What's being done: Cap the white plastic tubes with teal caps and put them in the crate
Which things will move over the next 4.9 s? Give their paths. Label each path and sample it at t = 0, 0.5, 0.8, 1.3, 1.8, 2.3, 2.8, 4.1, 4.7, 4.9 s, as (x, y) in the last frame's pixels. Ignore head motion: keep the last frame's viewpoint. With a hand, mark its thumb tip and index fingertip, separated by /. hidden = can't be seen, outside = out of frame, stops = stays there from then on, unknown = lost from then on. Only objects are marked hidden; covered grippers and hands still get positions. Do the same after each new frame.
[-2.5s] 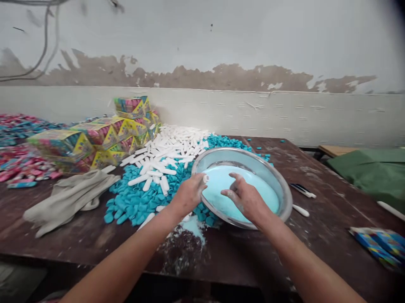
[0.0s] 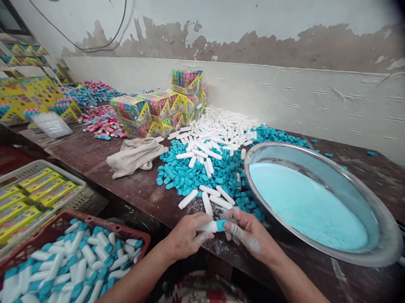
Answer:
white plastic tube: (208, 227) (215, 233) (219, 235) (200, 217) (206, 205) (197, 207) (203, 215) hidden hidden hidden
teal cap: (221, 226) (225, 232) (226, 236) (208, 214) (209, 196) (200, 196) (208, 206) hidden hidden hidden
white plastic tube: (188, 199) (188, 199) (188, 199) (188, 199) (188, 199) (188, 199) (188, 199) (188, 199) (204, 218) (225, 228)
left hand: (212, 235)/(213, 232) (216, 239)/(213, 232) (213, 233)/(216, 233) (207, 220)/(203, 223) (211, 211)/(211, 211) (208, 209)/(205, 210) (212, 218)/(210, 217) (148, 218)/(151, 209) (203, 221)/(207, 223) (224, 233)/(229, 233)
right hand: (223, 223)/(224, 227) (226, 233)/(228, 236) (230, 237)/(231, 235) (248, 232)/(239, 216) (233, 217)/(221, 200) (234, 188)/(227, 186) (233, 204)/(229, 202) unknown

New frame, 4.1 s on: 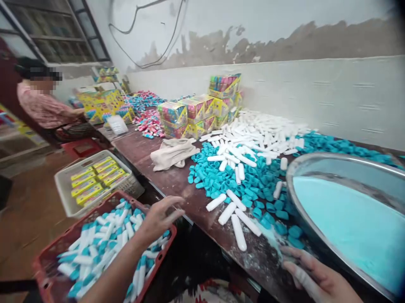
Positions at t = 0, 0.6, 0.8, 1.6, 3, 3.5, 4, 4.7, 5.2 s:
white plastic tube: (216, 202) (234, 225) (258, 241) (323, 223) (347, 232) (393, 240) (389, 239) (243, 217) (244, 228)
left hand: (182, 211)/(184, 203) (233, 228)/(237, 231) (259, 248)/(265, 249) (232, 220)/(234, 211) (249, 223)/(254, 215) outside/(404, 245) (385, 238)/outside (249, 221)/(249, 217) (248, 229)/(254, 231)

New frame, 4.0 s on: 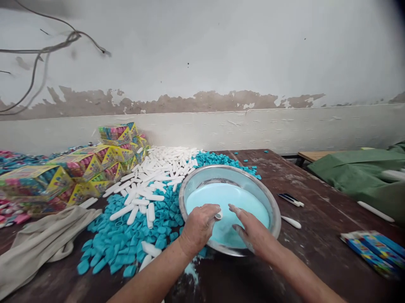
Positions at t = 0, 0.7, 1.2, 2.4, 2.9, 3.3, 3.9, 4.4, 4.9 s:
white plastic tube: (217, 215) (136, 275) (136, 291) (136, 278) (141, 286) (156, 297) (160, 298) (119, 294) (114, 299)
teal cap: hidden hidden hidden (163, 251) (157, 273) (165, 284) (168, 287) (130, 276) (124, 282)
left hand: (215, 216)/(223, 211) (142, 276)/(147, 268) (141, 288)/(149, 283) (140, 275)/(147, 265) (146, 294)/(154, 288) outside/(164, 298) (159, 302)/(162, 295) (128, 285)/(129, 284) (125, 289)/(125, 294)
right hand: (237, 224)/(228, 206) (177, 274)/(173, 279) (176, 278)/(172, 283) (161, 261)/(157, 261) (155, 273)/(162, 277) (159, 289)/(165, 287) (165, 290)/(170, 288) (176, 235)/(173, 239) (162, 236)/(158, 238)

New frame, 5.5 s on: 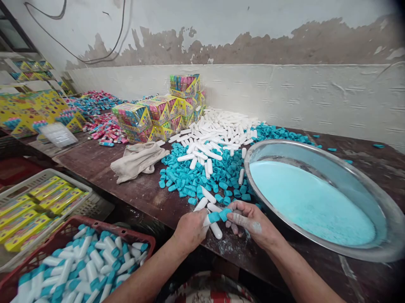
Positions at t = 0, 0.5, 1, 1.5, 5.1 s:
white plastic tube: (206, 221) (214, 226) (122, 251) hidden hidden
teal cap: (214, 217) (222, 224) (132, 242) hidden hidden
white plastic tube: (201, 205) (201, 205) (201, 205) (200, 207) outside
left hand: (206, 222)/(207, 220) (210, 228)/(211, 225) (135, 250)/(131, 254) (198, 215)/(194, 212) unknown
right hand: (226, 214)/(228, 216) (224, 224)/(227, 226) (233, 227)/(227, 219) (233, 229)/(230, 225) outside

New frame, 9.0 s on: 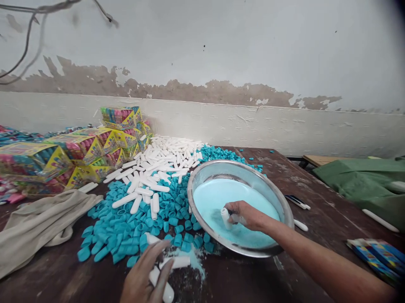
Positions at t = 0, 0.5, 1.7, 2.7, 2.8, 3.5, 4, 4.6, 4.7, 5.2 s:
white plastic tube: (225, 216) (232, 206) (135, 271) (132, 276) (132, 279) (137, 280) (153, 290) (173, 282) (173, 278) (177, 292)
teal cap: hidden hidden hidden hidden hidden (164, 241) (165, 268) (180, 272) (180, 271) (186, 287)
left hand: (172, 262)/(170, 245) (234, 213)/(231, 212) (141, 271)/(146, 275) (138, 277)/(143, 281) (139, 276)/(143, 282) (143, 279)/(149, 281) (156, 296)/outside (168, 293)/(170, 286) (167, 291)/(171, 282) outside/(171, 295)
right hand: (234, 221)/(231, 221) (252, 213)/(238, 196) (184, 236)/(182, 243) (176, 231)/(175, 233) (176, 225)/(174, 225) (163, 239)/(162, 233) (163, 271)/(166, 261) (174, 280)/(179, 274) (175, 278)/(180, 274) (183, 300)/outside

